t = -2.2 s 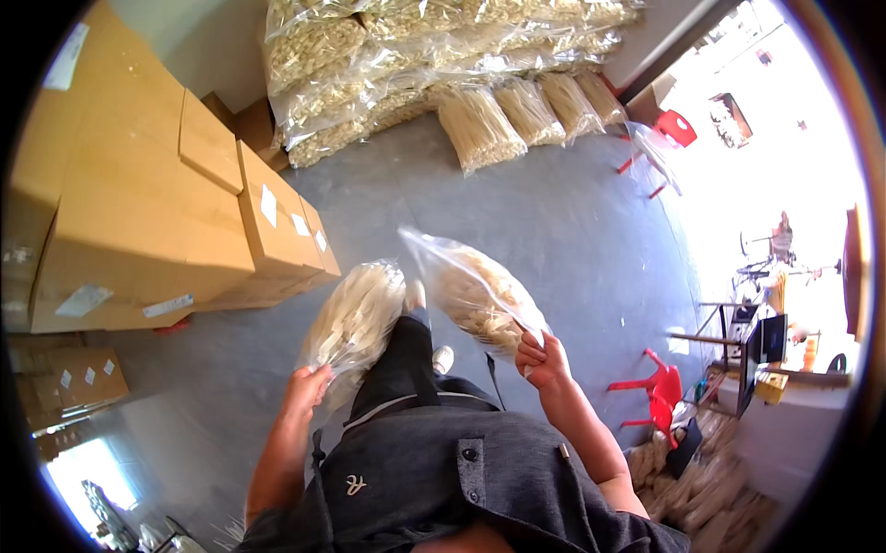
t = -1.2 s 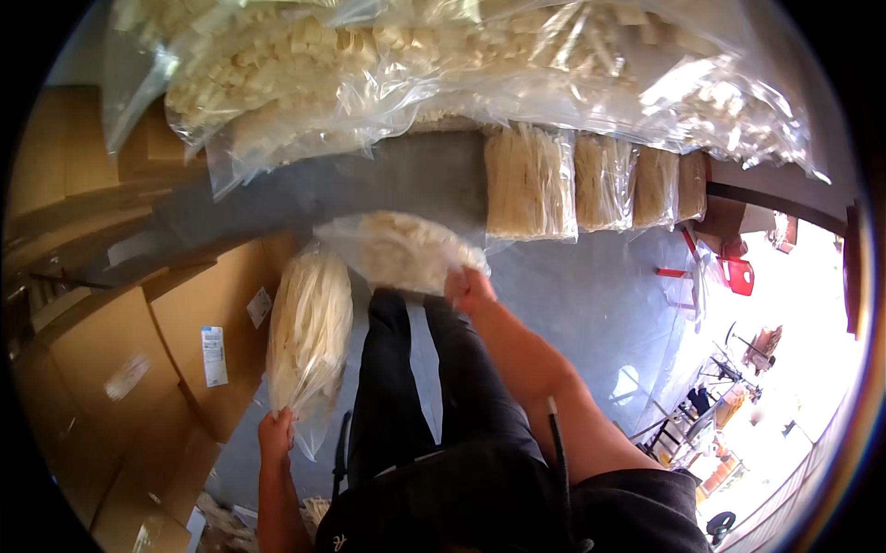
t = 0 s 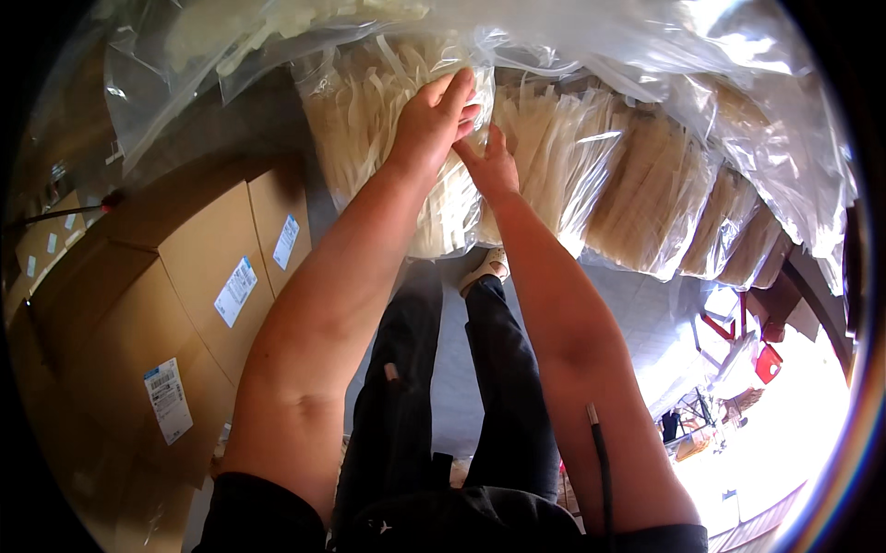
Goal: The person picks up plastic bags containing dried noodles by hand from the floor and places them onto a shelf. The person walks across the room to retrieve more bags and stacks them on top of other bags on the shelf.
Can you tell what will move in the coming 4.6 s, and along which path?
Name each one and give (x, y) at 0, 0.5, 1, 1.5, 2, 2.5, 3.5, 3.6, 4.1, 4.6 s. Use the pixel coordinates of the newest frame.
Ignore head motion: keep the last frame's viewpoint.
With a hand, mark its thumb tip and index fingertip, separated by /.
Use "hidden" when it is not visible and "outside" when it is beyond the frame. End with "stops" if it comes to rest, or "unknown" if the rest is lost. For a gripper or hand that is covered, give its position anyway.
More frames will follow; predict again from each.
clear bag of pale dried noodles: (545, 163) (545, 163) (525, 161) (532, 166) (535, 173) (535, 173) (535, 173) (535, 173) hidden hidden
left hand: (466, 79)/(459, 83) (326, 155)/(337, 168) (356, 156)/(320, 147) (357, 196)/(323, 192) (349, 224)/(372, 233) (414, 434)/(405, 412) (391, 496)/(389, 488) (386, 500)/(384, 493) (314, 499)/(314, 492) (320, 484)/(321, 481)
right hand: (453, 144)/(497, 127) (426, 152)/(465, 131) (469, 172)/(504, 128) (567, 220)/(600, 207) (552, 254)/(543, 258) (495, 492)/(518, 459) (377, 412)/(386, 395) (335, 435)/(333, 417) (240, 412)/(241, 408) (197, 451)/(193, 447)

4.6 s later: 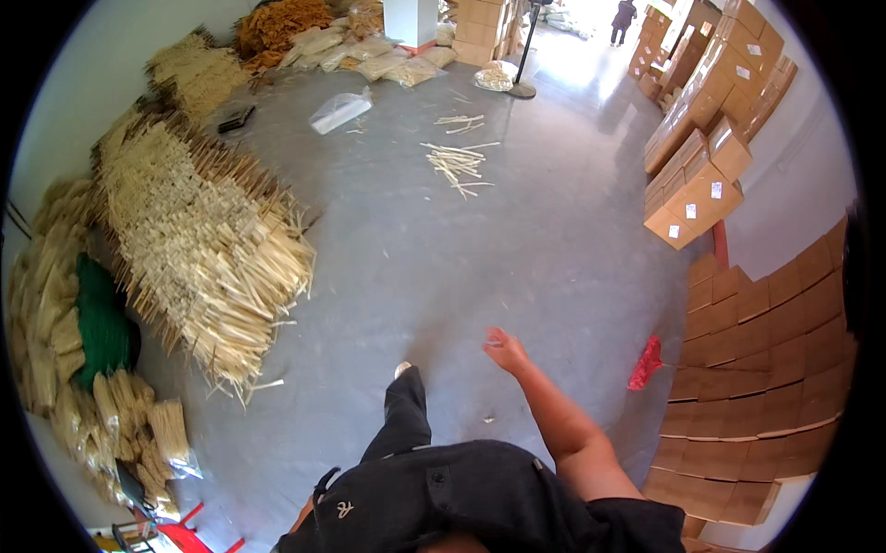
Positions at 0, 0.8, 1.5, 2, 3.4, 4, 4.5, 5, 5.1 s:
left hand: (324, 485)/(323, 480) (320, 230)/(318, 235) (299, 148)/(297, 152) (325, 78)/(325, 84) (357, 32)/(356, 36) (346, 38)/(347, 40) (348, 38)/(349, 39) unknown
right hand: (488, 350)/(491, 335) (491, 207)/(493, 208) (439, 124)/(442, 125) (430, 87)/(434, 89) (399, 21)/(401, 25) (399, 43)/(403, 47) (395, 49)/(397, 50) (401, 40)/(400, 42) (395, 36)/(395, 38)

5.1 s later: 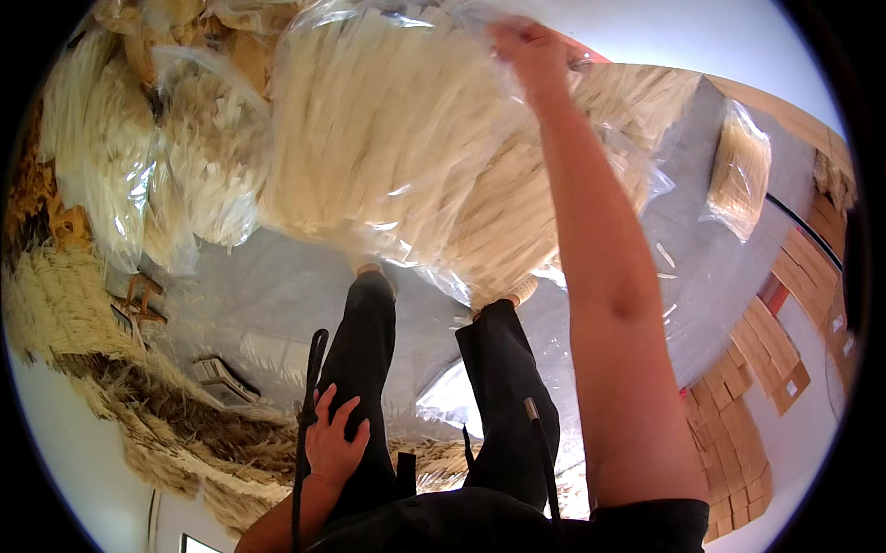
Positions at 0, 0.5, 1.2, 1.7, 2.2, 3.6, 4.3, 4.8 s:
clear bag of pale dried noodles: (381, 131) (301, 312) (299, 309) (306, 309) (292, 309) (679, 466) (632, 464) (611, 472)
clear bag of pale dried noodles: (501, 224) (501, 224) (501, 224) (478, 214) (466, 328) (581, 528) (532, 496) (524, 504)
left hand: (366, 425)/(358, 404) (323, 431)/(364, 430) (307, 390)/(328, 380) (323, 390)/(328, 395) (292, 393)/(287, 404) (697, 444)/(701, 449) (670, 433)/(673, 435) (629, 453)/(631, 457)
right hand: (494, 39)/(499, 49) (384, 494)/(379, 486) (579, 162)/(613, 171) (564, 205)/(568, 199) (523, 460)/(526, 453) outside (526, 523)/(524, 525) (521, 529)/(521, 531)

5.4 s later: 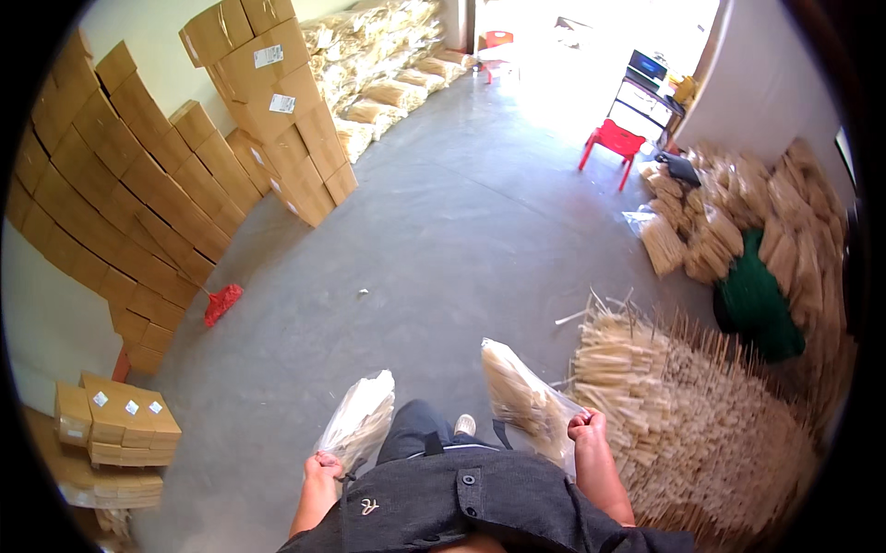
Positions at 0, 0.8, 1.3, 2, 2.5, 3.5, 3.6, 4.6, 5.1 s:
clear bag of pale dried noodles: (360, 419) (381, 249) (403, 151) (412, 96) (436, 73) (440, 52) stops
clear bag of pale dried noodles: (526, 397) (484, 149) (474, 77) (484, 31) (471, 12) (449, 42) stops
left hand: (322, 453)/(319, 456) (357, 250)/(354, 247) (386, 131)/(384, 129) (411, 79)/(411, 76) (428, 54)/(427, 53) (438, 29)/(439, 26) (439, 29)/(441, 26) (449, 23)/(453, 21) (452, 21)/(455, 19)
right hand: (587, 408)/(592, 417) (527, 146)/(532, 148) (511, 72)/(512, 73) (507, 27)/(509, 27) (486, 7)/(488, 7) (459, 46)/(460, 45) (458, 48)/(459, 47) (467, 50)/(476, 56) (453, 45)/(452, 51)

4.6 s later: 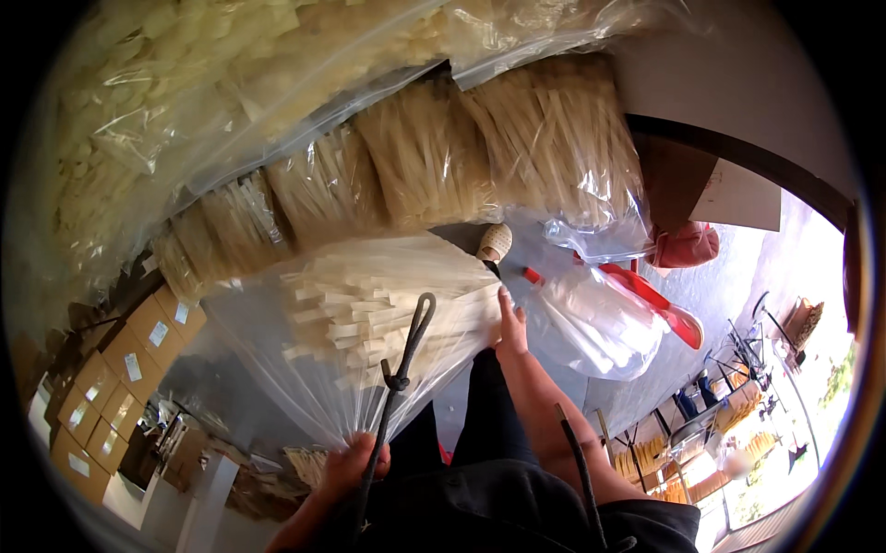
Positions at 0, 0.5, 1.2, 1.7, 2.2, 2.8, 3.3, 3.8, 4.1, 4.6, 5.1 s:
clear bag of pale dried noodles: (381, 307) (371, 287) (418, 160) (405, 147) (391, 146) (391, 146) (391, 146) (405, 158) (403, 157) (408, 172) (422, 314)
clear bag of pale dried noodles: (556, 145) (556, 145) (556, 145) (556, 145) (558, 143) (565, 172) (550, 142) stops
left hand: (367, 436)/(382, 461) (387, 452)/(394, 475) (443, 260)/(439, 254) (429, 179)/(408, 145) (479, 230)/(483, 185) (513, 203)/(508, 186) (491, 142)/(494, 142) (381, 193)/(354, 186) (363, 204)/(366, 208) (359, 206)/(361, 204) (348, 288)/(352, 306)
right hand: (507, 296)/(516, 308) (466, 271)/(449, 269) (454, 93)/(461, 85) (612, 230)/(631, 244) (618, 235)/(614, 230) (663, 120)/(664, 120) (630, 184)/(638, 184) (546, 179)/(545, 162) (451, 181)/(486, 162) (455, 184)/(464, 182) (486, 261)/(492, 267)

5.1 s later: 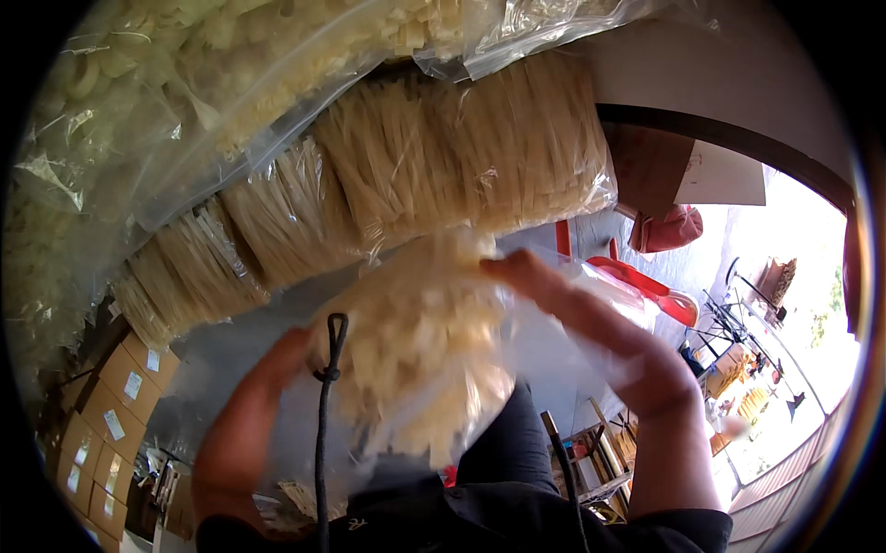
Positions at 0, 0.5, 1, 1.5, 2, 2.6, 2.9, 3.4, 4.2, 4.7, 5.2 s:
clear bag of pale dried noodles: (413, 339) (379, 170) (386, 165) (392, 157) (387, 165) (365, 184) (365, 184) (365, 184) (365, 184) hidden hidden
clear bag of pale dried noodles: (532, 145) (532, 145) (532, 145) (532, 145) (527, 130) (537, 128) (537, 128) (537, 128) hidden hidden hidden
left hand: (327, 324)/(334, 343) (325, 187)/(316, 191) (365, 224)/(330, 213) (363, 226)/(336, 218) (366, 234)/(333, 220) (341, 301)/(323, 282) (302, 421)/(295, 410) (387, 506)/(378, 501) (354, 522)/(352, 521) (341, 524)/(343, 521) (327, 513)/(328, 509)
right hand: (483, 273)/(487, 277) (429, 174)/(466, 140) (471, 225)/(486, 215) (483, 208)/(435, 211) (564, 198)/(528, 187) (486, 346)/(499, 328) (488, 429)/(502, 402) (513, 403)/(514, 377) (275, 466)/(250, 453) (217, 450)/(209, 440) (222, 493)/(219, 490)

